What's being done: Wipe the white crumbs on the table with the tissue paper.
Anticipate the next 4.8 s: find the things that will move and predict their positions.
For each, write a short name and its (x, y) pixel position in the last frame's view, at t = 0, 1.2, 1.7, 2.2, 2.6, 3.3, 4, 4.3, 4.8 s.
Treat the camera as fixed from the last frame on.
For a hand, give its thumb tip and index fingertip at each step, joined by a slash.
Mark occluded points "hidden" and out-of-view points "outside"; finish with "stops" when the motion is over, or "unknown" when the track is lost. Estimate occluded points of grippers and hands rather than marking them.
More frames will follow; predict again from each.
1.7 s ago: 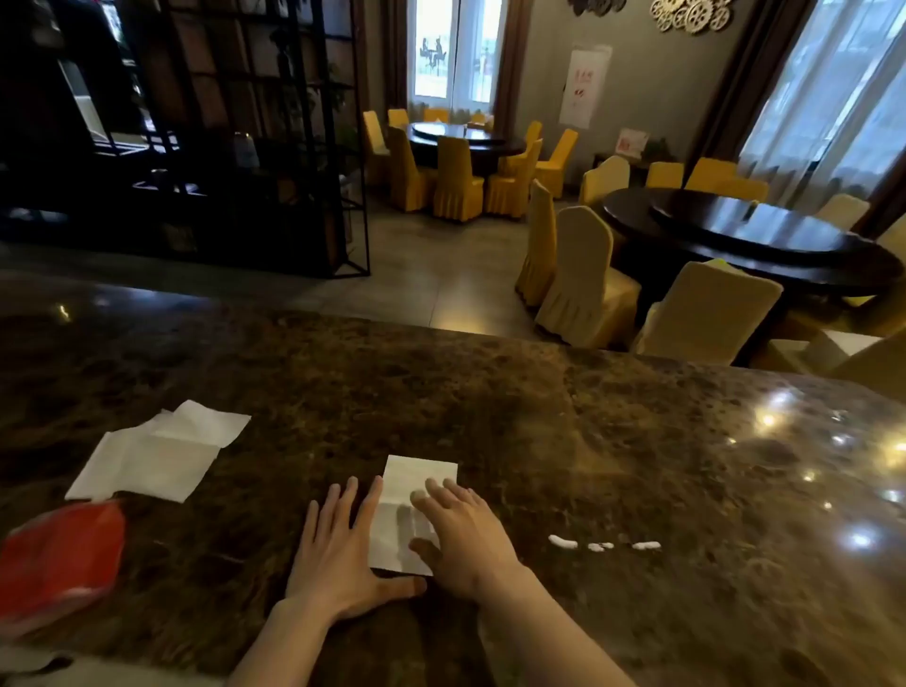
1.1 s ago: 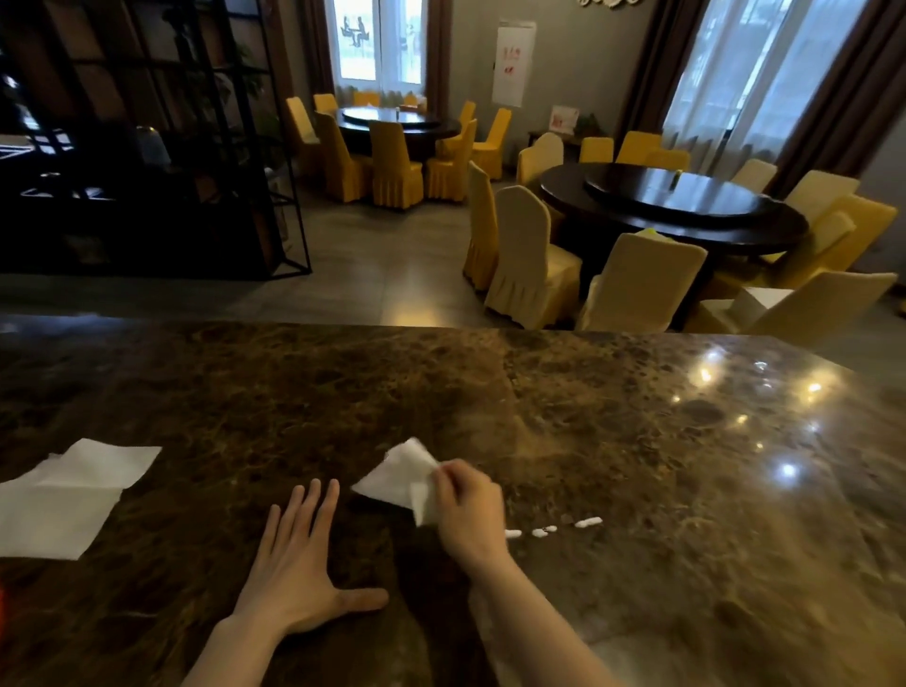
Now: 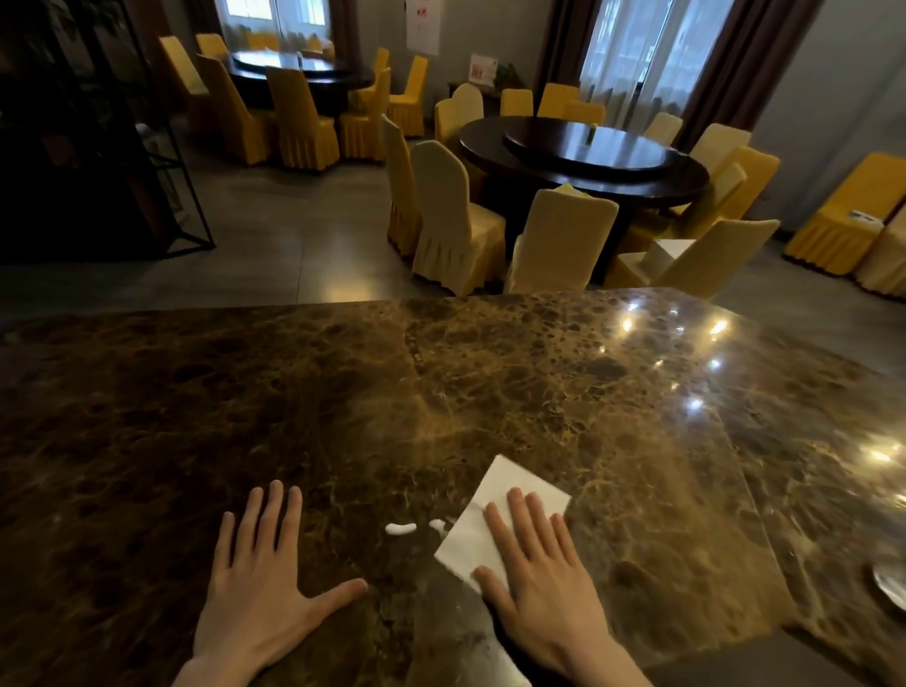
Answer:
white tissue paper: (500, 524) (376, 516) (499, 488) (497, 505) (555, 486) (541, 506) (558, 486) (498, 515) (502, 515)
left hand: (365, 579)/(287, 484) (364, 584)/(285, 484) (368, 596)/(286, 484) (368, 595)/(286, 484) (367, 594)/(287, 483) (370, 590)/(290, 482) (369, 591)/(289, 485) (378, 576)/(306, 482) (389, 586)/(320, 484)
right hand: (480, 560)/(495, 498) (376, 551)/(368, 503) (475, 514)/(493, 471) (471, 549)/(480, 501) (580, 463)/(579, 457) (537, 553)/(539, 498) (576, 519)/(556, 492) (511, 577)/(492, 538) (526, 571)/(499, 537)

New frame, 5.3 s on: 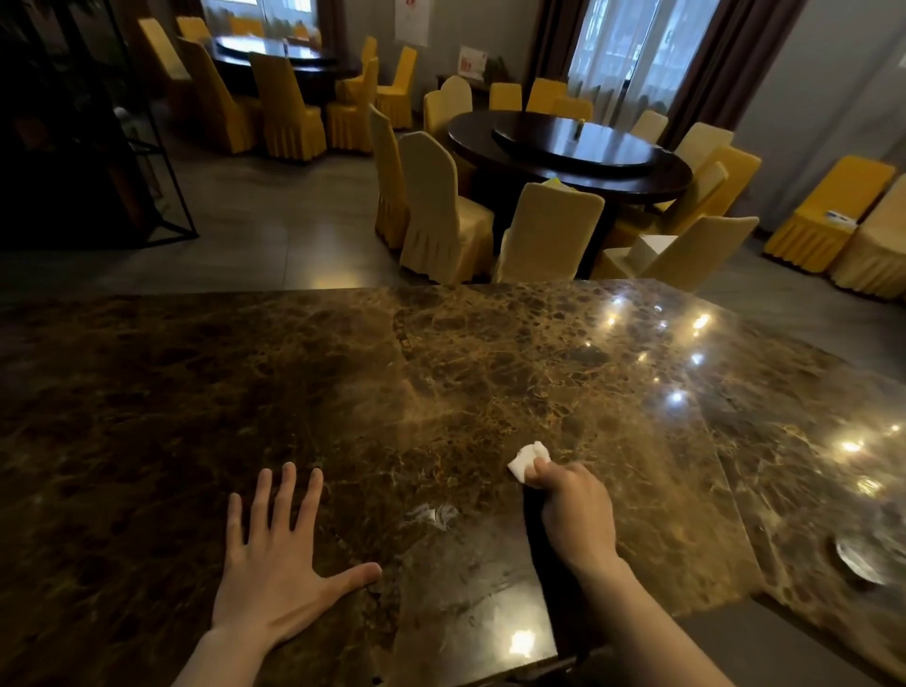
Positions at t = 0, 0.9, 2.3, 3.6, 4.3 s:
white tissue paper: (529, 462) (544, 450) (494, 470) (423, 503) (519, 478)
right hand: (544, 489)/(526, 478) (547, 476)/(531, 465) (494, 508)/(489, 486) (412, 560)/(408, 542) (516, 505)/(518, 509)

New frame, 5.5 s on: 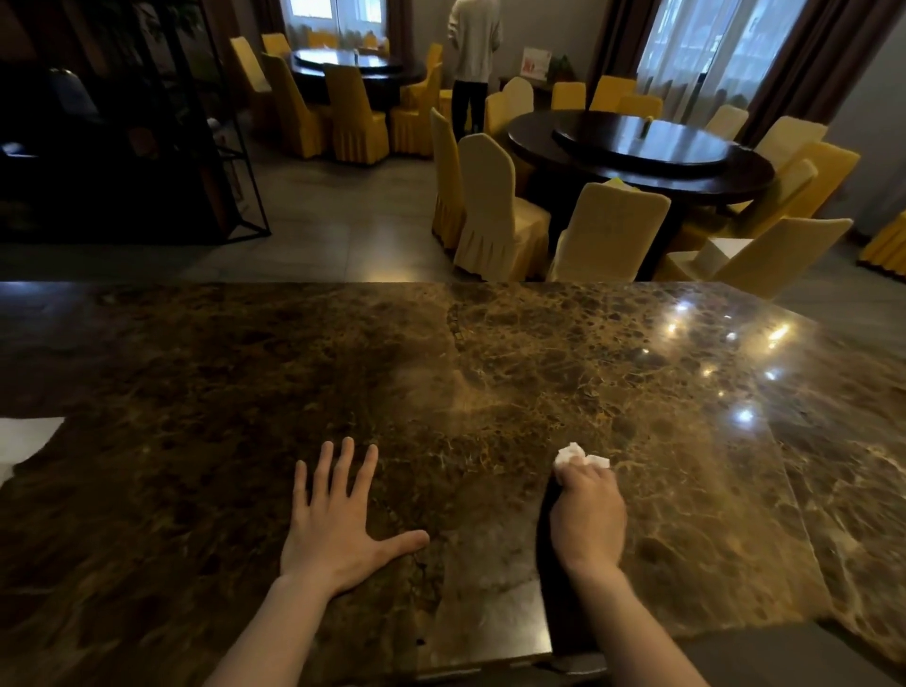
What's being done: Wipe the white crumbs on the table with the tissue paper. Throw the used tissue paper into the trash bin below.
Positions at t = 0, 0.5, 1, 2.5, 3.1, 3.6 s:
white tissue paper: (578, 459) (569, 451) (546, 434) (572, 540) outside outside
left hand: (426, 531)/(369, 442) (425, 532)/(367, 441) (425, 533)/(368, 442) (425, 532)/(365, 439) (420, 559)/(367, 468) (418, 555)/(366, 472)
right hand: (573, 497)/(554, 477) (572, 484)/(555, 464) (545, 444)/(531, 442) (571, 573)/(571, 529) outside outside

